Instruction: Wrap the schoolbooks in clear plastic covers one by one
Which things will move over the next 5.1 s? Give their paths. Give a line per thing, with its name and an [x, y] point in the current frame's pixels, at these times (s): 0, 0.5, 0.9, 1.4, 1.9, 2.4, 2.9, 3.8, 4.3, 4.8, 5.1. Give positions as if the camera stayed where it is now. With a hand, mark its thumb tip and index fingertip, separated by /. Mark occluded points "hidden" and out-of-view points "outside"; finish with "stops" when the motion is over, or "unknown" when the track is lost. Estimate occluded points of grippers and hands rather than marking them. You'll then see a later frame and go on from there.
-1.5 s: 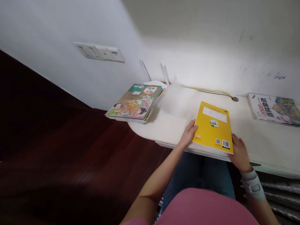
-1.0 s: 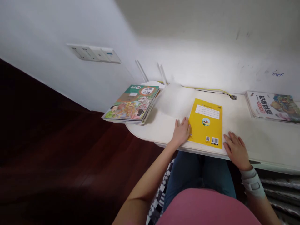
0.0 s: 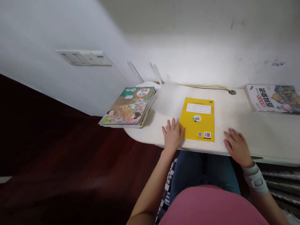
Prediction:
yellow schoolbook: [197, 119] [198, 119] [197, 118] [199, 118] [204, 120] stops
left hand: [183, 129]/[180, 122] [182, 126]/[182, 120] [207, 133]/[206, 114] [203, 140]/[198, 123] [227, 139]/[227, 126] [235, 141]/[235, 132] [236, 142]/[238, 134] [235, 141]/[236, 134] [235, 121]/[232, 113] [236, 114]/[235, 108] [234, 109]/[234, 102]
right hand: [226, 141]/[224, 133] [226, 141]/[224, 133] [221, 138]/[219, 132] [214, 130]/[213, 135] [231, 134]/[226, 135] [237, 145]/[239, 134] [237, 145]/[242, 134] [235, 145]/[239, 134] stops

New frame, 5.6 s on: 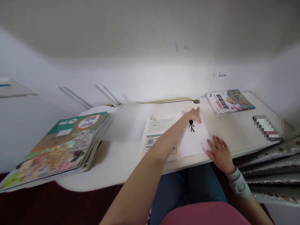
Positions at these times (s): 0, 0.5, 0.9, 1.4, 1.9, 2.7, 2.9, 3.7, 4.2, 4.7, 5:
yellow schoolbook: [177, 134] [176, 136] [176, 137] [176, 136] [176, 135] [178, 136] [178, 135] [181, 134] [182, 134] [184, 133] [185, 132]
left hand: [201, 124]/[199, 108] [204, 113]/[198, 109] [202, 110]/[198, 113] [204, 112]/[198, 110] [190, 153]/[190, 136] [194, 155]/[195, 143] [193, 153]/[195, 143] [195, 150]/[198, 143] [195, 151]/[198, 144] [198, 148]/[201, 142] [200, 149]/[203, 142]
right hand: [208, 152]/[208, 141] [207, 151]/[208, 141] [207, 151]/[207, 141] [207, 152]/[207, 141] [208, 152]/[208, 141] [212, 145]/[210, 135] stops

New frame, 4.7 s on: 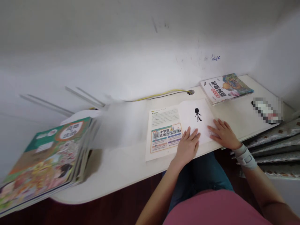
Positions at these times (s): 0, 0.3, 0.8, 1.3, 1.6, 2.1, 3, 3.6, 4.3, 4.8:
yellow schoolbook: [180, 128] [181, 127] [181, 128] [182, 128] [184, 126] [184, 126] [187, 129] [187, 129] [183, 130] [184, 129]
left hand: [197, 142]/[200, 135] [198, 142]/[201, 135] [199, 142]/[202, 135] [199, 143]/[203, 135] [172, 139]/[166, 130] [162, 145]/[154, 135] [162, 145]/[154, 136] [162, 145]/[154, 137] [149, 140]/[163, 131] [185, 139]/[184, 127]

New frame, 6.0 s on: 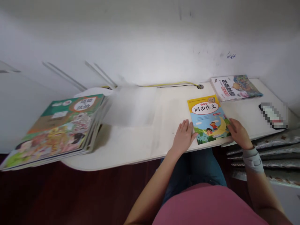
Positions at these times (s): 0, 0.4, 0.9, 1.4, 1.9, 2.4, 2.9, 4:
yellow schoolbook: [209, 119] [207, 121] [210, 118] [205, 118] [202, 119] [199, 121] [202, 119] [199, 123]
left hand: [197, 133]/[192, 123] [195, 135]/[191, 124] [198, 134]/[193, 123] [182, 129]/[177, 118] [175, 126]/[168, 118] [176, 129]/[169, 120] stops
right hand: [229, 125]/[228, 119] [225, 125]/[224, 119] [230, 123]/[224, 117] [192, 131]/[188, 120] [182, 130]/[180, 124] [179, 115]/[176, 106] [180, 106]/[182, 98] [178, 104]/[179, 98]

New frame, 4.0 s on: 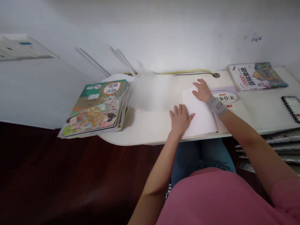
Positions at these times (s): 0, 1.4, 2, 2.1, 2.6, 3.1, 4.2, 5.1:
yellow schoolbook: [214, 111] [210, 112] [209, 113] [208, 115] [215, 104] [214, 110] [206, 107] [206, 105]
clear plastic book cover: [199, 111] [195, 115] [195, 116] [194, 116] [209, 106] [211, 110] [205, 104] [205, 106]
left hand: [193, 114]/[184, 105] [164, 122]/[161, 115] [166, 122]/[160, 113] [164, 120]/[158, 111] [205, 106]/[200, 95] [223, 117]/[214, 106] [185, 91]/[183, 89] [204, 99]/[202, 91]
right hand: [194, 91]/[195, 85] [198, 134]/[200, 115] [192, 138]/[193, 122] [189, 141]/[191, 123] [215, 121]/[217, 109] [237, 114]/[234, 111] [221, 87]/[220, 88] [200, 99]/[199, 92]

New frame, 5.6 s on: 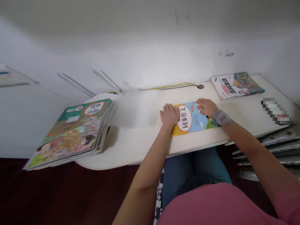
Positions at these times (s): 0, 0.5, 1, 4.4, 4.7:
yellow schoolbook: [194, 118] [194, 118] [192, 117] [233, 84] [235, 84]
clear plastic book cover: [194, 117] [193, 118] [191, 117] [233, 84] [235, 84]
left hand: [179, 109]/[172, 105] [171, 106]/[166, 99] [172, 105]/[168, 106] [214, 81]/[215, 78] [162, 103]/[160, 98]
right hand: [198, 106]/[197, 101] [199, 104]/[198, 102] [202, 100]/[201, 99] [206, 102]/[208, 98] [208, 98]/[207, 95]

